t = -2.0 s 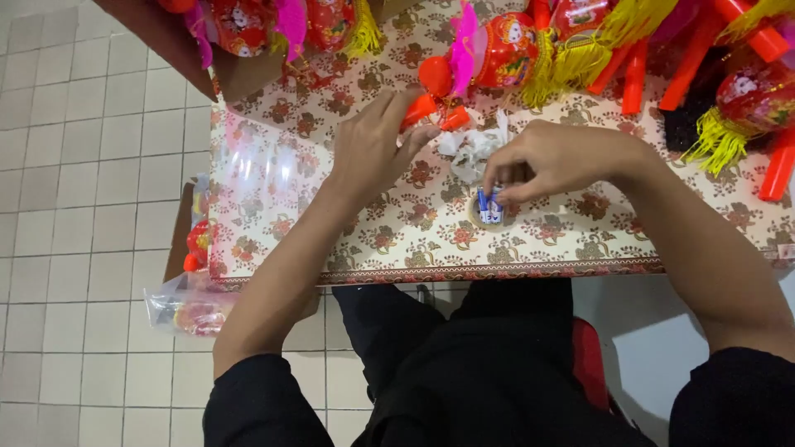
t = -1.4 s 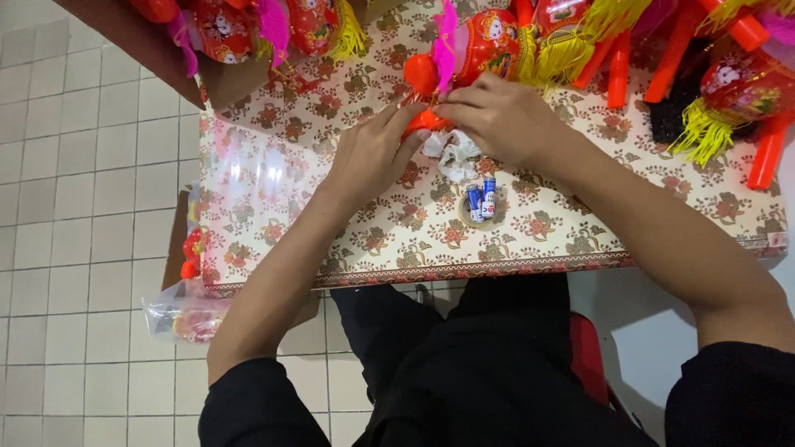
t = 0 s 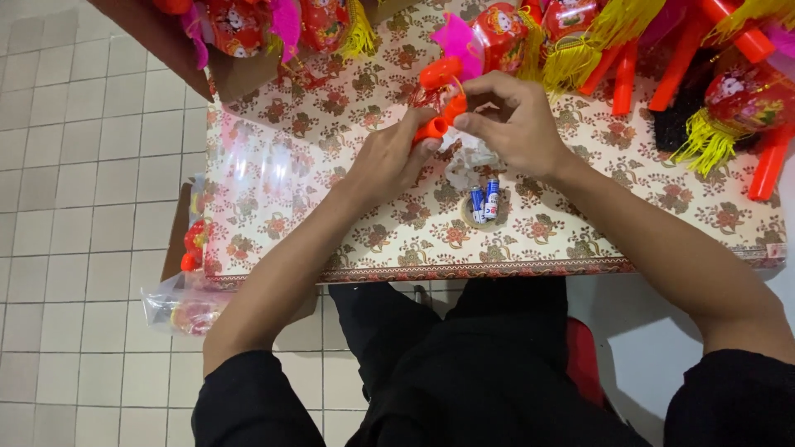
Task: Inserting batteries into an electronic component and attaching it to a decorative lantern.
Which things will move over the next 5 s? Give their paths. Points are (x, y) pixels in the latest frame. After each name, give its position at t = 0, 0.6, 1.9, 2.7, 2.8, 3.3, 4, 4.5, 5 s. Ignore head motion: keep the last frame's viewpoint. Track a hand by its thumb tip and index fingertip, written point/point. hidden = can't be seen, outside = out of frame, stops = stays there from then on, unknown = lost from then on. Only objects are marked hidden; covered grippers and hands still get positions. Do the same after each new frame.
orange lantern handle tube: (430, 129) (435, 96) (439, 127) (435, 124) (447, 124) (440, 158) (450, 124) (444, 149) (447, 138)
left hand: (434, 141)/(436, 123) (438, 105)/(448, 91) (453, 134)/(457, 108) (458, 130)/(451, 119) (450, 132)/(469, 123) (456, 143)/(467, 148) (455, 134)/(467, 132) (458, 126)/(474, 127) (465, 134)/(468, 135)
right hand: (453, 119)/(452, 94) (458, 82)/(453, 60) (464, 121)/(454, 91) (462, 116)/(452, 94) (463, 119)/(450, 102) (464, 134)/(453, 116) (466, 123)/(450, 108) (466, 117)/(467, 111) (475, 109)/(467, 100)

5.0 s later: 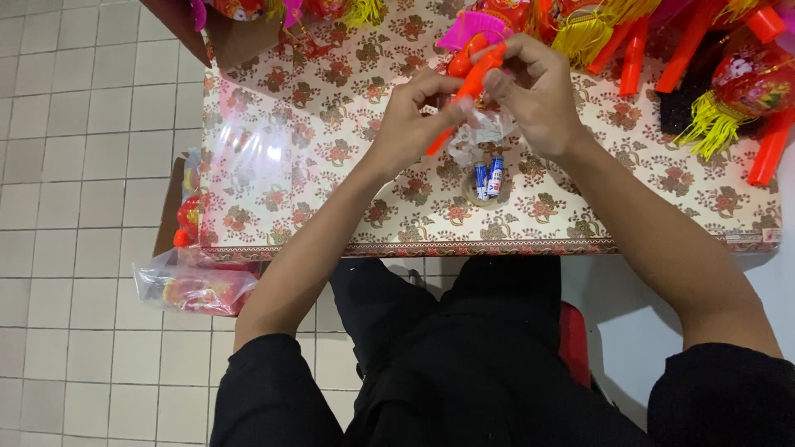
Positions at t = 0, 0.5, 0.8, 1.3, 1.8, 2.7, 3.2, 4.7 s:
red lantern with pink top and yellow tassel: (497, 15) (496, 17) (494, 18) (492, 19) (496, 19) (478, 35) (431, 62) (461, 95)
orange lantern handle tube: (456, 109) (458, 103) (461, 91) (451, 95) (459, 93) (375, 35) (376, 19) (424, 91)
crumpled white tissue: (479, 134) (479, 134) (479, 134) (479, 134) (479, 134) (479, 134) (479, 134) (490, 47)
left hand: (474, 105)/(476, 107) (472, 106)/(464, 86) (463, 98)/(467, 86) (467, 100)/(461, 84) (477, 105)/(470, 84) (377, 46)/(382, 18) (448, 78)/(379, 19) (481, 128)/(430, 60)
right hand: (487, 77)/(477, 70) (477, 86)/(482, 68) (476, 82)/(471, 66) (478, 77)/(473, 59) (492, 77)/(487, 72) (565, 19)/(555, 17) (446, 96)/(443, 29) (484, 55)/(481, 40)

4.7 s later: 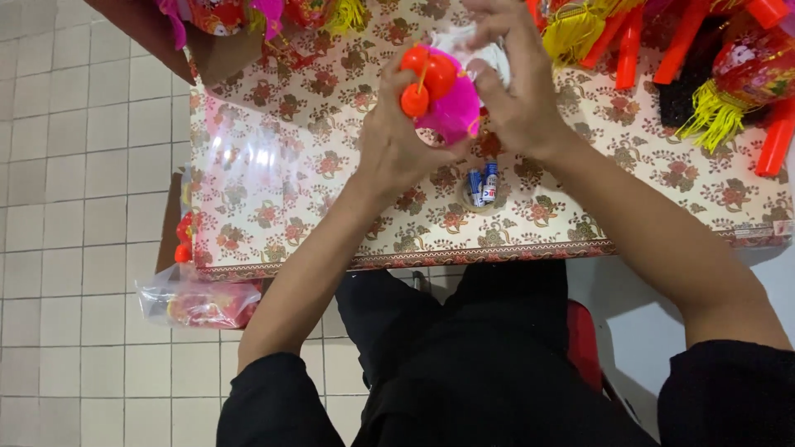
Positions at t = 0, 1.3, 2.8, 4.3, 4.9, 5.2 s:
red lantern with pink top and yellow tassel: (452, 102) (449, 90) (444, 40) (468, 65) (472, 95) (470, 100)
orange lantern handle tube: (414, 99) (407, 111) (371, 83) (362, 67) (380, 87) (366, 75)
crumpled white tissue: (478, 52) (483, 56) (482, 72) (504, 5) (452, 19) (534, 72)
left hand: (475, 134)/(418, 67) (476, 128)/(426, 77) (383, 41)/(396, 50) (429, 105)/(383, 60) (438, 139)/(390, 79) (447, 140)/(399, 63)
right hand: (473, 60)/(470, 44) (499, 61)/(484, 18) (494, 83)/(492, 83) (536, 18)/(493, 36) (515, 36)/(464, 51) (537, 22)/(496, 53)

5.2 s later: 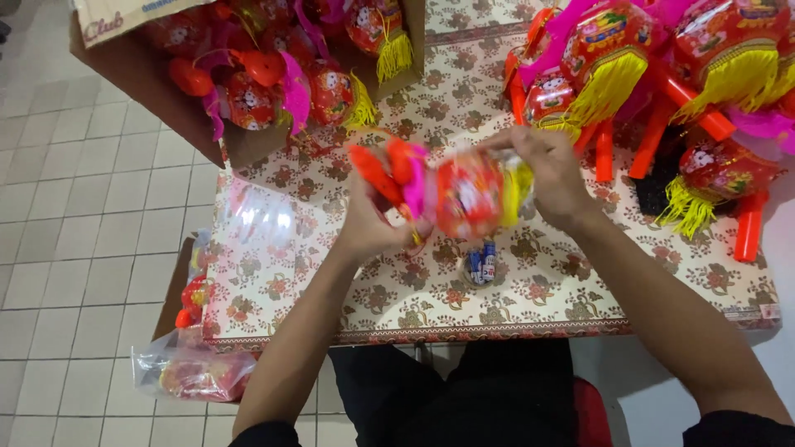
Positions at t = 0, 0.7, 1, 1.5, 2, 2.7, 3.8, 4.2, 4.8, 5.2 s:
red lantern with pink top and yellow tassel: (466, 194) (458, 192) (438, 155) (440, 206) (466, 167) (453, 171) (632, 133) (515, 88) (708, 74) (708, 74)
orange lantern handle tube: (378, 176) (389, 193) (345, 166) (358, 170) (341, 149) (339, 153) (481, 62) (440, 47) (754, 99) (754, 99)
crumpled white tissue: (519, 174) (450, 156) (471, 135) (480, 170) (490, 206) stops
left hand: (447, 231)/(405, 167) (450, 228)/(414, 170) (409, 190)/(353, 147) (352, 169)/(366, 144) (314, 125)/(364, 163) (331, 147)/(365, 121) (533, 103)/(470, 37) (479, 76)/(412, 15) (438, 101)/(430, 88) (323, 138)/(322, 144)
right hand: (520, 134)/(487, 153) (472, 185)/(458, 165) (483, 162)/(476, 148) (454, 222)/(453, 152) (470, 184)/(513, 104) (461, 195)/(506, 121) (590, 94)/(675, 24) (495, 73)/(543, 18) (518, 75)/(538, 29) (442, 159)/(447, 147)

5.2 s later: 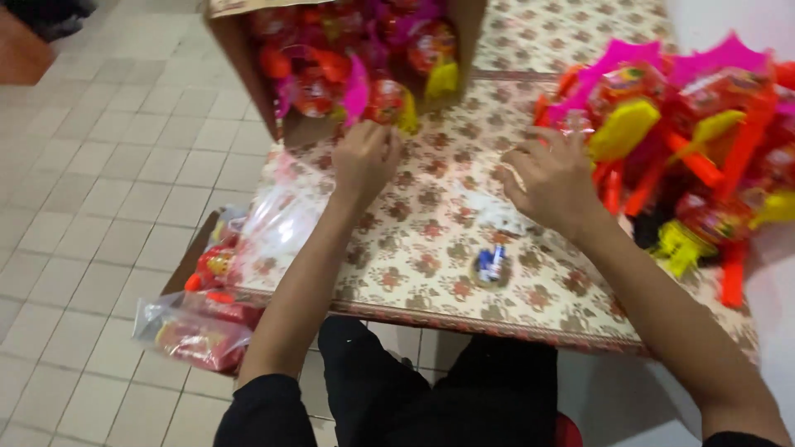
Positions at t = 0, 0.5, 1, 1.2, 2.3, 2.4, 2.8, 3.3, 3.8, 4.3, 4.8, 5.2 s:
red lantern with pink top and yellow tassel: (385, 102) (437, 115) (445, 120) (459, 142) (526, 144) (537, 143) (532, 136) (546, 119) stops
orange lantern handle tube: hidden hidden (352, 81) (357, 86) (436, 132) (441, 136) (443, 146) (474, 179) (472, 191) (473, 184) (473, 186) (464, 184)
left hand: (396, 134)/(393, 139) (414, 128)/(406, 127) (368, 107)/(375, 123) (390, 132)/(386, 119) (437, 139)/(442, 139) (438, 139)/(447, 147) (458, 155)/(445, 146) (476, 194)/(479, 168) (471, 189)/(459, 201) (473, 183)/(474, 177) (474, 181)/(463, 183) (477, 192)/(473, 178)
right hand: (501, 170)/(507, 160) (428, 160)/(433, 87) (433, 153)/(446, 85) (461, 166)/(473, 102) (566, 119)/(547, 115) (583, 122)/(574, 117) (558, 130)/(569, 112) (481, 184)/(490, 159) (482, 193)/(487, 177) (487, 186)/(496, 175) (487, 184)/(497, 181) (487, 186)/(495, 181)

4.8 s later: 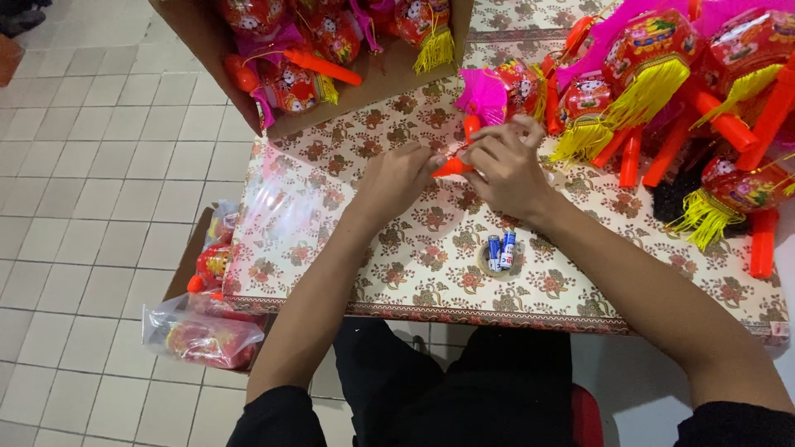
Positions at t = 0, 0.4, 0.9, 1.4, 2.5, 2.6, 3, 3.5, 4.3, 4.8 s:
orange lantern handle tube: (445, 168) (435, 167) (435, 168) (436, 169) (421, 146) (421, 146) (431, 149) (435, 155) (440, 164) (444, 175)
blue and white AA battery: (508, 250) (508, 250) (508, 250) (508, 250) (508, 250) (508, 250) (508, 255) (486, 184) (485, 156) (479, 158)
blue and white AA battery: (494, 252) (494, 252) (494, 252) (494, 252) (494, 252) (494, 252) (495, 253) (475, 190) (476, 162) (480, 168)
left hand: (443, 162)/(434, 165) (448, 174)/(443, 160) (447, 176)/(439, 166) (449, 177)/(440, 167) (434, 152)/(424, 134) (431, 152)/(423, 132) (442, 158)/(435, 136) (446, 161)/(446, 142) (462, 174)/(454, 155) (463, 179)/(466, 157)
right hand: (460, 165)/(469, 161) (460, 167)/(467, 162) (459, 167)/(468, 164) (462, 168)/(467, 166) (455, 178)/(462, 159) (473, 193)/(473, 179) (495, 249)/(492, 229) (496, 187)/(494, 174) (495, 163)/(499, 142) (494, 157)/(486, 144)

